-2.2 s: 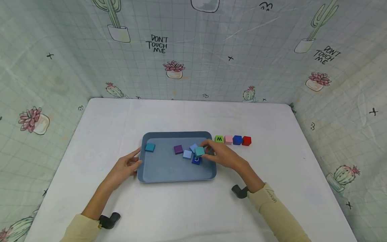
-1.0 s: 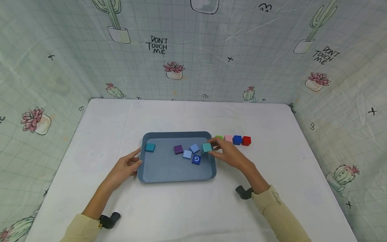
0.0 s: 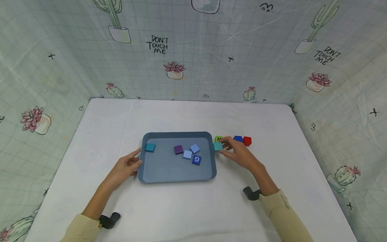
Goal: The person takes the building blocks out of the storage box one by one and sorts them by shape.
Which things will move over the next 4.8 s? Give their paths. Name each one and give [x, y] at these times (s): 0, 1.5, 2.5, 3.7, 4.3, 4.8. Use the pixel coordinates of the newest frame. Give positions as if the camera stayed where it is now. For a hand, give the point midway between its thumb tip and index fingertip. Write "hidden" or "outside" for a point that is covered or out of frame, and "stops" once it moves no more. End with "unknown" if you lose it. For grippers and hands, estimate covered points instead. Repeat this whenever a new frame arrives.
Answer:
teal cube: [218, 147] [233, 149] [241, 150] [254, 151] [257, 149] [256, 144]
right hand: [219, 148] [234, 150] [242, 151] [256, 152] [259, 149] [259, 144]

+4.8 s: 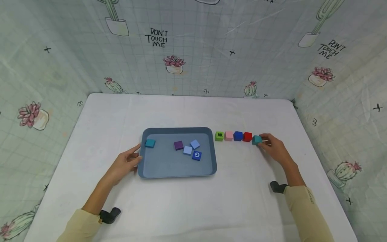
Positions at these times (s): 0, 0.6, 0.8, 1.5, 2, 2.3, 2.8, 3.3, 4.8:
right hand: [259, 140] [259, 138] [259, 138] [261, 146] [252, 142] [245, 141] [237, 138] [226, 140] [203, 148]

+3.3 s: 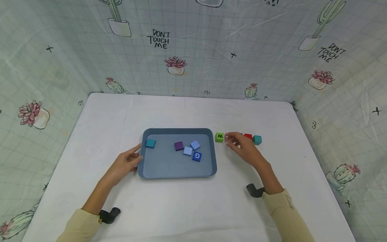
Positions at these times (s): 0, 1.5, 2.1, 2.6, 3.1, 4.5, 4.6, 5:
dark blue letter G block: [197, 157] [197, 157] [197, 157] [197, 157] [197, 156] [197, 154] [198, 153] [203, 149]
right hand: [226, 141] [203, 149] [198, 154] [195, 158] [198, 157] [199, 155] [199, 155] [204, 151]

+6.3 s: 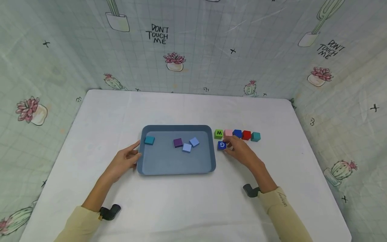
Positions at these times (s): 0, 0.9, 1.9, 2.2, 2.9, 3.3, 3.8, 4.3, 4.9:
right hand: [222, 147] [220, 150] [204, 146] [197, 147] [190, 149] [188, 149] [188, 149] [187, 152] [186, 154]

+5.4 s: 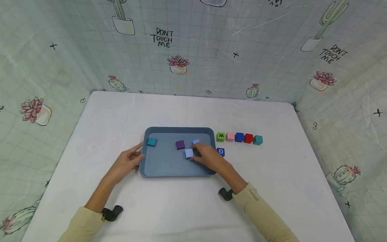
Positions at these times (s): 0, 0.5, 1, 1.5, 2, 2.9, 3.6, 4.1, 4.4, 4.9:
light blue square block: [189, 153] [196, 149] [205, 145] [212, 145] [225, 146] [230, 152] stops
right hand: [189, 155] [197, 151] [206, 147] [213, 147] [225, 147] [230, 153] [229, 151] [220, 145] [212, 143] [201, 143]

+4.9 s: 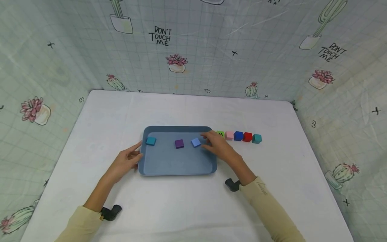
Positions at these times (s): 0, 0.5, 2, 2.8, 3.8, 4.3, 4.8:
light blue square block: [196, 143] [196, 142] [204, 139] [226, 141] [239, 147] [239, 149] hidden
right hand: [200, 142] [197, 143] [205, 140] [226, 143] [241, 149] [239, 149] [229, 139]

